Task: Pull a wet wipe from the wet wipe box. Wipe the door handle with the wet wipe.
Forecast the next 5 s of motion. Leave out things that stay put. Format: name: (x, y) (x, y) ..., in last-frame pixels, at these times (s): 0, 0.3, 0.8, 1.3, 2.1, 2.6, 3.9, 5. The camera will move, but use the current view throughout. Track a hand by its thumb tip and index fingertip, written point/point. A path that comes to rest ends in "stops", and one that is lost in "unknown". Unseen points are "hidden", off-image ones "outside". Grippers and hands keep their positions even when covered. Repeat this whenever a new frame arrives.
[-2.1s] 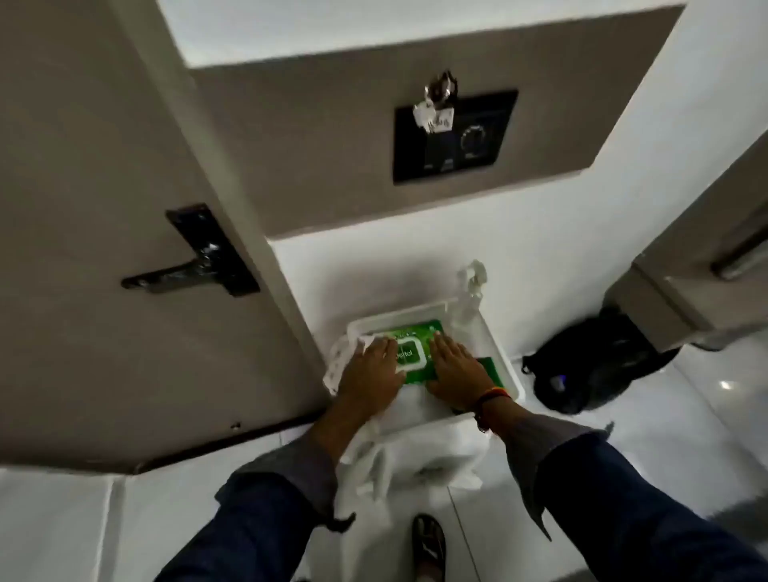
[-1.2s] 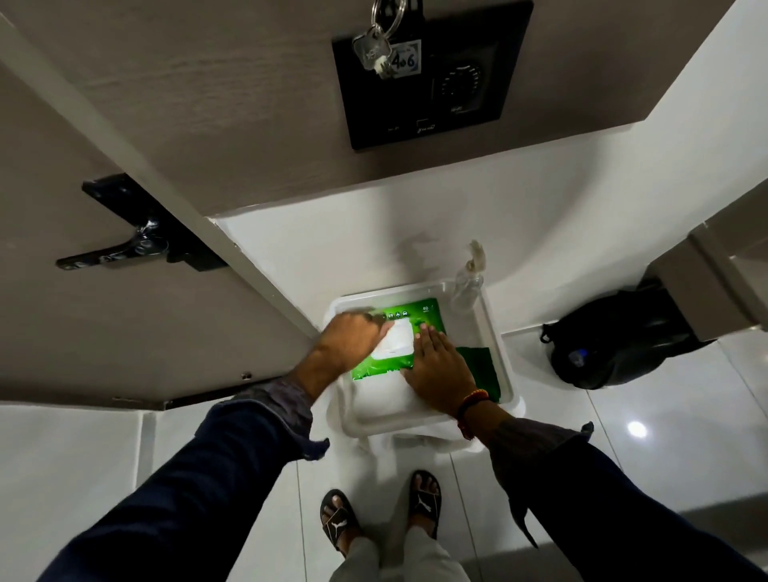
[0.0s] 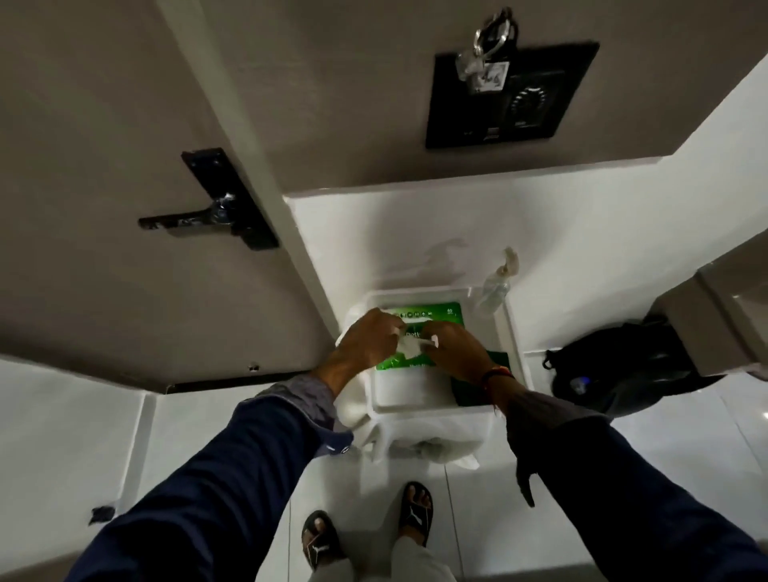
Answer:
white wet wipe: (412, 346) (397, 352) (265, 314) (170, 284) (144, 294) (167, 300) (165, 261) (182, 251)
left hand: (390, 337)/(398, 337) (387, 354)/(382, 369) (237, 312)/(240, 315) (127, 298)/(145, 292) (123, 288)/(142, 281) (128, 304)/(131, 310) (214, 289)/(197, 248) (233, 240)/(172, 237)
right hand: (424, 343)/(424, 337) (408, 358)/(413, 359) (283, 311)/(278, 315) (197, 287)/(189, 291) (165, 288)/(162, 283) (200, 276)/(192, 283) (207, 177)/(161, 94) (237, 142)/(204, 67)

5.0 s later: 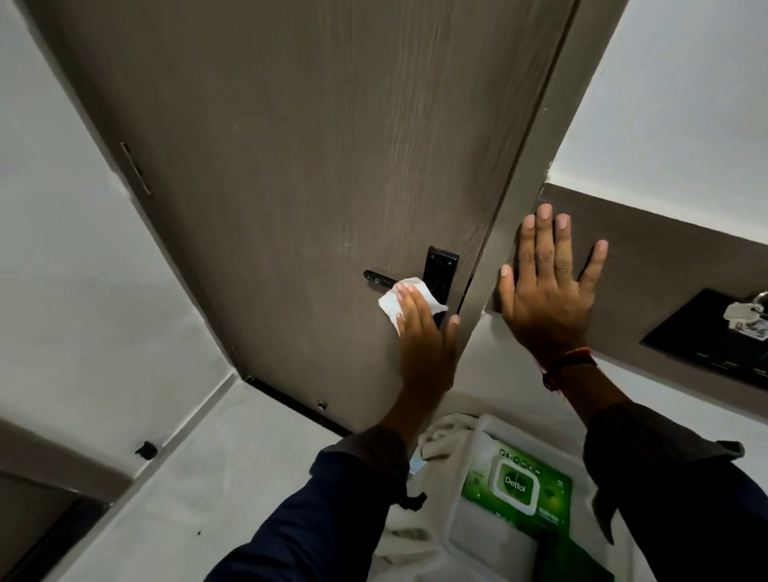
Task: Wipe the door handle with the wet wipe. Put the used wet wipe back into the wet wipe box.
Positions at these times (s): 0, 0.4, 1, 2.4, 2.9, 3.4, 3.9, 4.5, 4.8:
white wet wipe: (408, 302) (409, 319) (380, 298) (378, 286) (384, 276) (400, 285) (394, 290) (375, 303) (408, 324)
left hand: (448, 314)/(407, 289) (448, 320)/(408, 302) (417, 287)/(370, 291) (407, 338)/(402, 292) (373, 325)/(401, 296) (406, 344)/(419, 299) (416, 343)/(407, 296) (380, 333)/(390, 295) (373, 286)/(385, 262)
right hand: (514, 262)/(540, 220) (493, 268)/(518, 227) (494, 268)/(515, 227) (482, 260)/(502, 219) (499, 261)/(523, 220) (496, 264)/(519, 223) (499, 270)/(524, 227) (388, 326)/(379, 326) (427, 326)/(415, 307)

